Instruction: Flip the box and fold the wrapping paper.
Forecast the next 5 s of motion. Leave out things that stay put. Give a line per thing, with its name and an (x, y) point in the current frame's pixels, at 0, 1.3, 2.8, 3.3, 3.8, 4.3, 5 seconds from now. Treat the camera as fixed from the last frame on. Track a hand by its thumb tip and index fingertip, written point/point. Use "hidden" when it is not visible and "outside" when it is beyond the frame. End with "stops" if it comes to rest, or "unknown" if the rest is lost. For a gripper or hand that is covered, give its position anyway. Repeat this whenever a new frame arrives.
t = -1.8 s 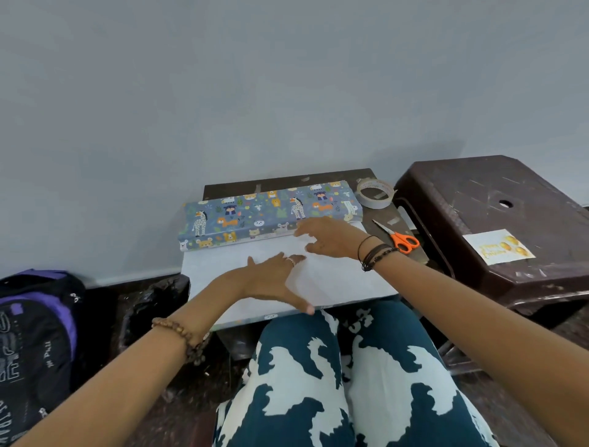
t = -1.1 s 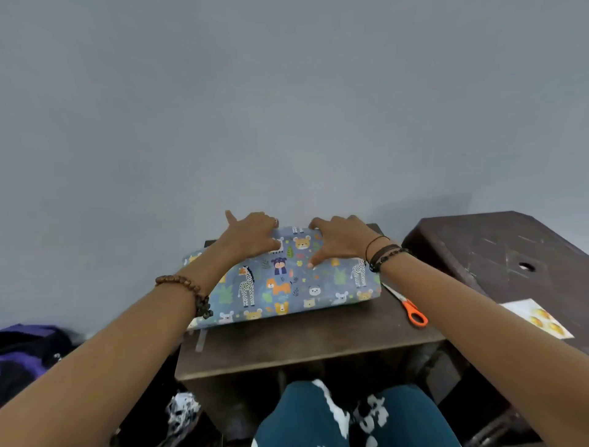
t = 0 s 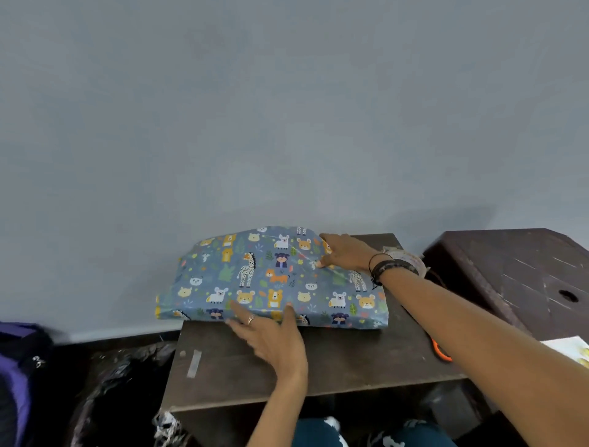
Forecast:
box in blue animal-print wrapping paper: (273, 281) (292, 294) (306, 322) (300, 320) (306, 317) stops
left hand: (288, 301)/(229, 300) (239, 258)/(273, 263) (257, 279)/(259, 280) (208, 279)/(228, 276) (224, 277)/(227, 280) (228, 268)/(239, 254) (200, 272)/(202, 267)
right hand: (313, 262)/(317, 242) (283, 291)/(307, 267) (325, 275)/(318, 277) (319, 274)/(316, 278) (328, 272)/(322, 274) (338, 282)/(332, 276) (330, 276)/(326, 265)

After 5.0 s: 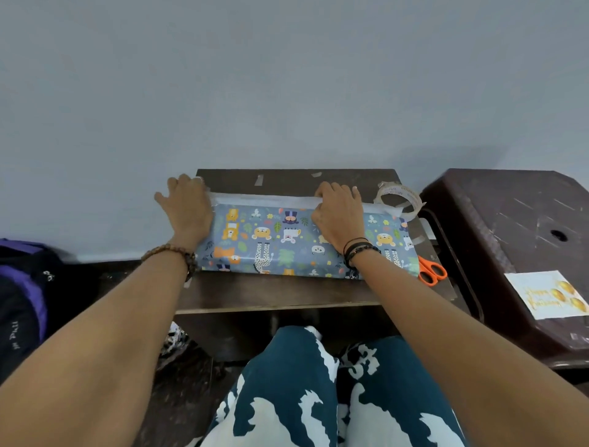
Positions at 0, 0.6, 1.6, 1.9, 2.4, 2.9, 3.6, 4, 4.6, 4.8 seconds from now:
box in blue animal-print wrapping paper: (297, 238) (298, 239) (296, 241) (299, 243) (298, 240) (293, 237) (294, 244) (292, 248) stops
left hand: (194, 193)/(197, 189) (322, 251)/(303, 234) (319, 251)/(303, 206) (309, 243)/(300, 208) (301, 194)/(301, 197) (293, 186)/(298, 196) (286, 212)/(292, 218) (286, 218)/(298, 195) (302, 227)/(297, 204) (302, 228)/(296, 205)
right hand: (324, 204)/(321, 193) (320, 205)/(315, 206) (310, 208)/(304, 209) (333, 228)/(357, 206) (299, 234)/(310, 224) (288, 261)/(304, 200) (317, 227)/(319, 195) (314, 228)/(312, 209) (318, 228)/(314, 216) (330, 210)/(323, 211)

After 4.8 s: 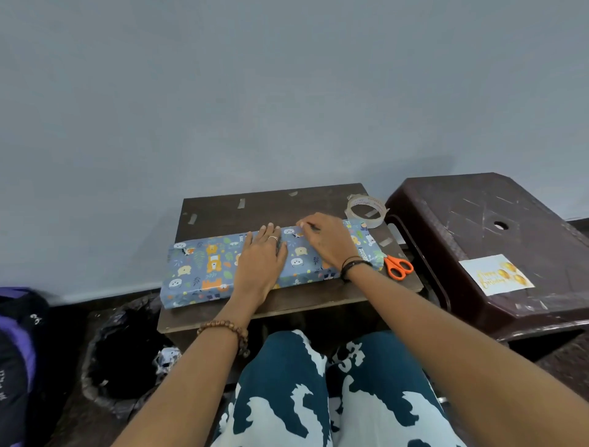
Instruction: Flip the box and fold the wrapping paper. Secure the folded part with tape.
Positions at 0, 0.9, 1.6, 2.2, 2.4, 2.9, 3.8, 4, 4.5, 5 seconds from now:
box in blue animal-print wrapping paper: (274, 262) (272, 260) (271, 248) (273, 255) (274, 255) (273, 254) (273, 256) (270, 257) (265, 258) (265, 257)
roll of clear tape: (366, 210) (366, 210) (366, 210) (366, 210) (366, 210) (366, 210) (366, 210) (369, 206) (345, 196) (334, 194)
left hand: (282, 240)/(276, 221) (278, 226)/(277, 217) (260, 207)/(272, 206) (272, 229)/(279, 222) (271, 232)/(275, 214) (274, 239)/(274, 224) (278, 243)/(274, 228) (277, 245)/(273, 236) stops
right hand: (306, 222)/(301, 224) (325, 205)/(314, 198) (274, 232)/(285, 215) (280, 233)/(290, 227) (285, 232)/(296, 217) (282, 230)/(289, 238) (330, 206)/(323, 198) (353, 204)/(356, 198) (350, 207)/(339, 203) (336, 201)/(333, 200)

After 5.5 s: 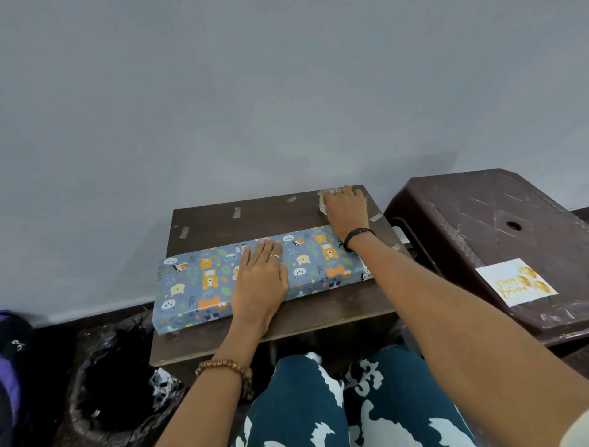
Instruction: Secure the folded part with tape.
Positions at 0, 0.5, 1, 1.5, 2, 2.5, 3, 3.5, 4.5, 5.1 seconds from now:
right hand: (335, 199)/(329, 194) (337, 204)/(325, 197) (334, 202)/(326, 202) (323, 205)/(322, 209) (277, 238)/(281, 242) (277, 240)/(280, 243) (281, 235)/(280, 237) (285, 234)/(287, 238) (280, 238)/(285, 243) (280, 238)/(282, 243)

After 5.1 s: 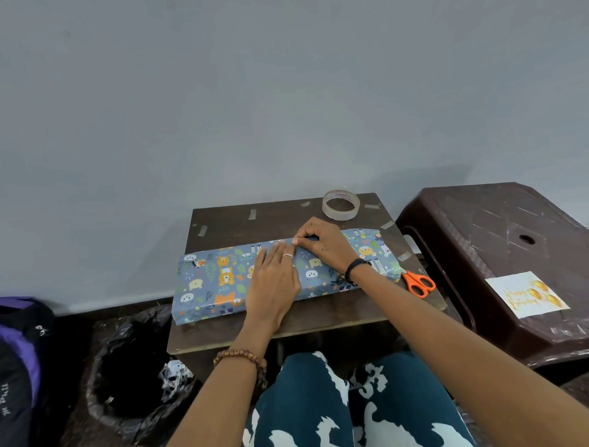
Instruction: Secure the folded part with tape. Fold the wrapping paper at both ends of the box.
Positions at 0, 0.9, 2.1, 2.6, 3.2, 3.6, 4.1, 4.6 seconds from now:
box in blue animal-print wrapping paper: (285, 273) (285, 274) (285, 267) (267, 230) (318, 198) (314, 244) (308, 252) (302, 254)
left hand: (290, 268)/(286, 245) (289, 267)/(289, 260) (329, 278)/(323, 225) (294, 265)/(333, 198) (299, 218)/(361, 183) (319, 251)/(296, 224) (334, 273)/(337, 253) (342, 326)/(322, 269)
right hand: (294, 240)/(295, 245) (289, 236)/(288, 225) (353, 261)/(366, 282) (402, 244)/(415, 256) (368, 242)/(396, 208) (355, 266)/(374, 240) (342, 282)/(346, 288) (352, 290)/(341, 295)

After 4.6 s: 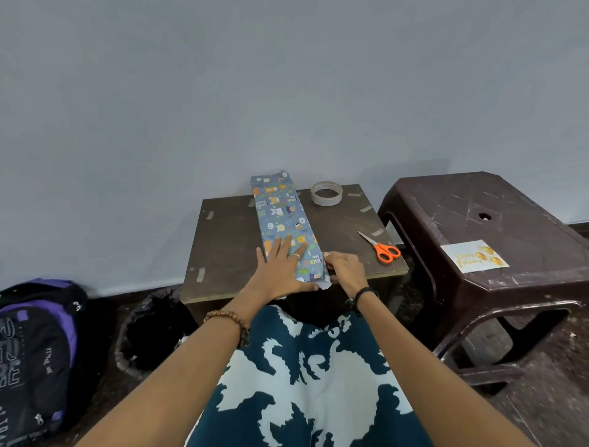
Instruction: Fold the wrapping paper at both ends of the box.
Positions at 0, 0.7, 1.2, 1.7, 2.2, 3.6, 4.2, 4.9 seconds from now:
left hand: (317, 282)/(303, 240) (254, 271)/(277, 245) (269, 270)/(281, 247) (273, 271)/(274, 255) (281, 273)/(277, 256) (277, 265)/(284, 264) (278, 273)/(281, 268) (276, 265)/(279, 261)
right hand: (327, 255)/(318, 260) (336, 269)/(319, 246) (325, 261)/(314, 248) (319, 263)/(314, 249) (322, 262)/(314, 248) (321, 258)/(314, 258) (317, 263)/(308, 262) (313, 258)/(311, 249)

